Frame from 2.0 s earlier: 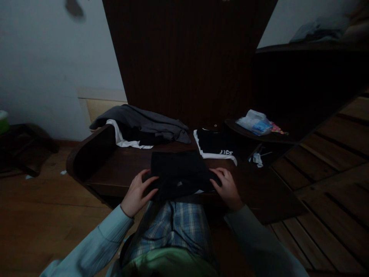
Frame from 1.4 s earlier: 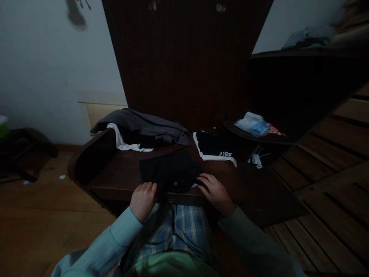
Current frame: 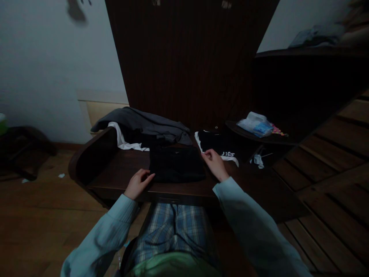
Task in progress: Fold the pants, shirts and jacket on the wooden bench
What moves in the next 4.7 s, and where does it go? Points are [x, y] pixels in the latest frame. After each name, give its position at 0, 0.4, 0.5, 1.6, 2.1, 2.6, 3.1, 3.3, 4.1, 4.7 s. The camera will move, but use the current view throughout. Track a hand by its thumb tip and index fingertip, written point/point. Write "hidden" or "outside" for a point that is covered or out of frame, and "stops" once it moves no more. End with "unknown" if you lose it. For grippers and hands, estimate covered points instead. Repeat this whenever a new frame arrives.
left hand: [154, 175]/[152, 176] [154, 172]/[151, 174] [153, 172]/[150, 174] [151, 181]/[148, 180] [152, 181]/[150, 182] [151, 179]/[143, 182] [150, 175]/[147, 180] [149, 174]/[146, 180] [151, 176]/[147, 184] [177, 172]/[174, 162]
right hand: [201, 155]/[203, 156] [200, 174]/[200, 176] [198, 176]/[199, 177] [204, 179]/[206, 178] [204, 180]/[205, 181] [205, 179]/[210, 178] [206, 177]/[207, 179] [207, 174]/[209, 176] [206, 172]/[211, 178] [181, 171]/[180, 163]

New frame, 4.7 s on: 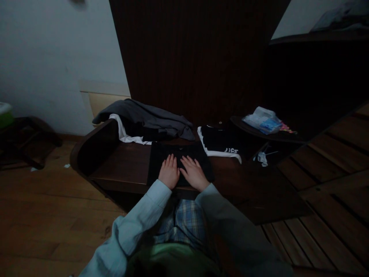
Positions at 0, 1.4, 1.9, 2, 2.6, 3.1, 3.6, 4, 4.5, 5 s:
folded black shirt: [179, 164] [182, 177] [181, 176] [182, 176] [184, 178] [220, 146] [232, 135] [224, 140] [225, 140] [229, 138]
left hand: [178, 166]/[176, 156] [154, 163]/[147, 156] [154, 175]/[149, 175] [154, 174]/[150, 173] [158, 172]/[158, 158] [186, 141]/[191, 127] [209, 136]/[210, 126] [212, 144]/[213, 139] [210, 142]/[211, 136] [187, 140]/[190, 135]
right hand: [183, 165]/[181, 157] [210, 166]/[209, 160] [204, 173]/[209, 176] [204, 173]/[207, 173] [204, 173]/[206, 163] [245, 139]/[240, 132] [255, 129]/[247, 122] [240, 142]/[235, 138] [242, 141]/[241, 135] [210, 137]/[214, 130]

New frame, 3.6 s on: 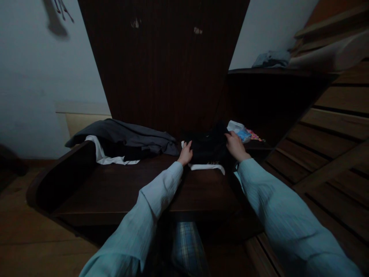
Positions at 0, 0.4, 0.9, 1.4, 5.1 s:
folded black shirt: [210, 149] [205, 154] [206, 153] [207, 153] [204, 154]
gray t-shirt: [128, 135] [128, 135] [128, 135] [128, 135] [158, 202]
left hand: [191, 151]/[191, 141] [196, 158]/[195, 153] [194, 156]/[193, 151] [170, 156]/[173, 151] [150, 190]/[155, 191]
right hand: [230, 141]/[223, 136] [220, 154]/[216, 150] [223, 152]/[221, 147] [192, 151]/[195, 145] unknown

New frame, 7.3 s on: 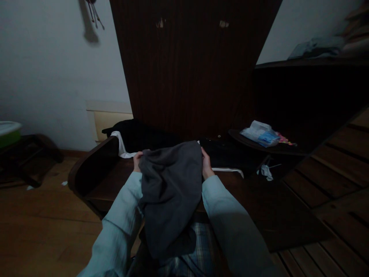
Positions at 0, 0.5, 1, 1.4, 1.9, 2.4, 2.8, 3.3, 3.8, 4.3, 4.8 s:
gray t-shirt: [170, 192] [174, 201] [175, 203] [175, 198] [171, 196] [170, 199] [169, 195] [183, 176] [177, 192] stops
left hand: [149, 150]/[153, 154] [172, 163]/[173, 158] [171, 170]/[175, 162] [151, 175]/[154, 167] [145, 166]/[149, 160] [141, 171]/[143, 167] [136, 153]/[135, 156] [127, 125]/[121, 124] [138, 149]/[135, 151] [136, 175]/[129, 182] [136, 175]/[132, 172]
right hand: [202, 147]/[195, 148] [186, 156]/[184, 156] [202, 147]/[199, 148] [214, 144]/[209, 144] [212, 149]/[212, 150] [226, 165]/[225, 164] [228, 156]/[230, 157] [261, 124]/[264, 122] [233, 146]/[231, 144] [228, 171]/[232, 175] [226, 174]/[231, 182]

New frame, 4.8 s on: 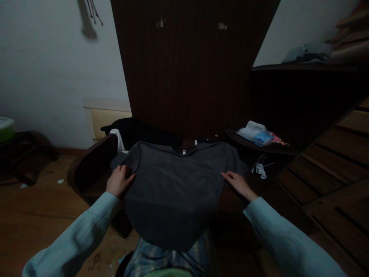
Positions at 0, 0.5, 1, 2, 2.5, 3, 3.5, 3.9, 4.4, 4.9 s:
left hand: [135, 173]/[131, 170] [178, 159]/[180, 152] [175, 160]/[180, 158] [182, 158]/[182, 154] [182, 158]/[183, 156] [182, 158]/[183, 155] [182, 157]/[182, 154] [172, 154]/[173, 152] [149, 157]/[150, 157] [125, 170]/[119, 166]
right hand: [222, 172]/[227, 180] [187, 153]/[186, 146] [185, 156]/[184, 156] [184, 156]/[184, 154] [187, 151]/[187, 154] [186, 153]/[187, 155] [184, 155]/[184, 156] [186, 152]/[185, 156] [187, 159]/[183, 158] [186, 160]/[183, 160]

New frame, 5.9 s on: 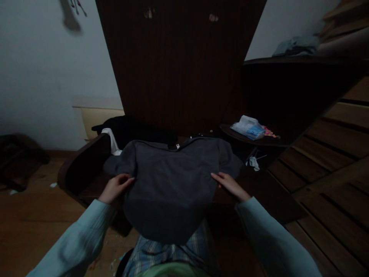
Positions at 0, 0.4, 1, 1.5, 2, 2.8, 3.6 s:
gray t-shirt: [170, 185] [173, 184] [175, 191] [178, 186] [176, 193] stops
left hand: [134, 179]/[130, 181] [115, 160]/[112, 161] [119, 174]/[117, 176] [104, 165]/[105, 165] [118, 172]/[112, 171] [149, 153]/[150, 144] [148, 149]/[146, 145]
right hand: [211, 176]/[211, 179] [221, 159]/[219, 156] [243, 179]/[238, 179] [249, 167]/[249, 167] [236, 186]/[237, 184] [211, 152]/[211, 148] [203, 150]/[208, 146]

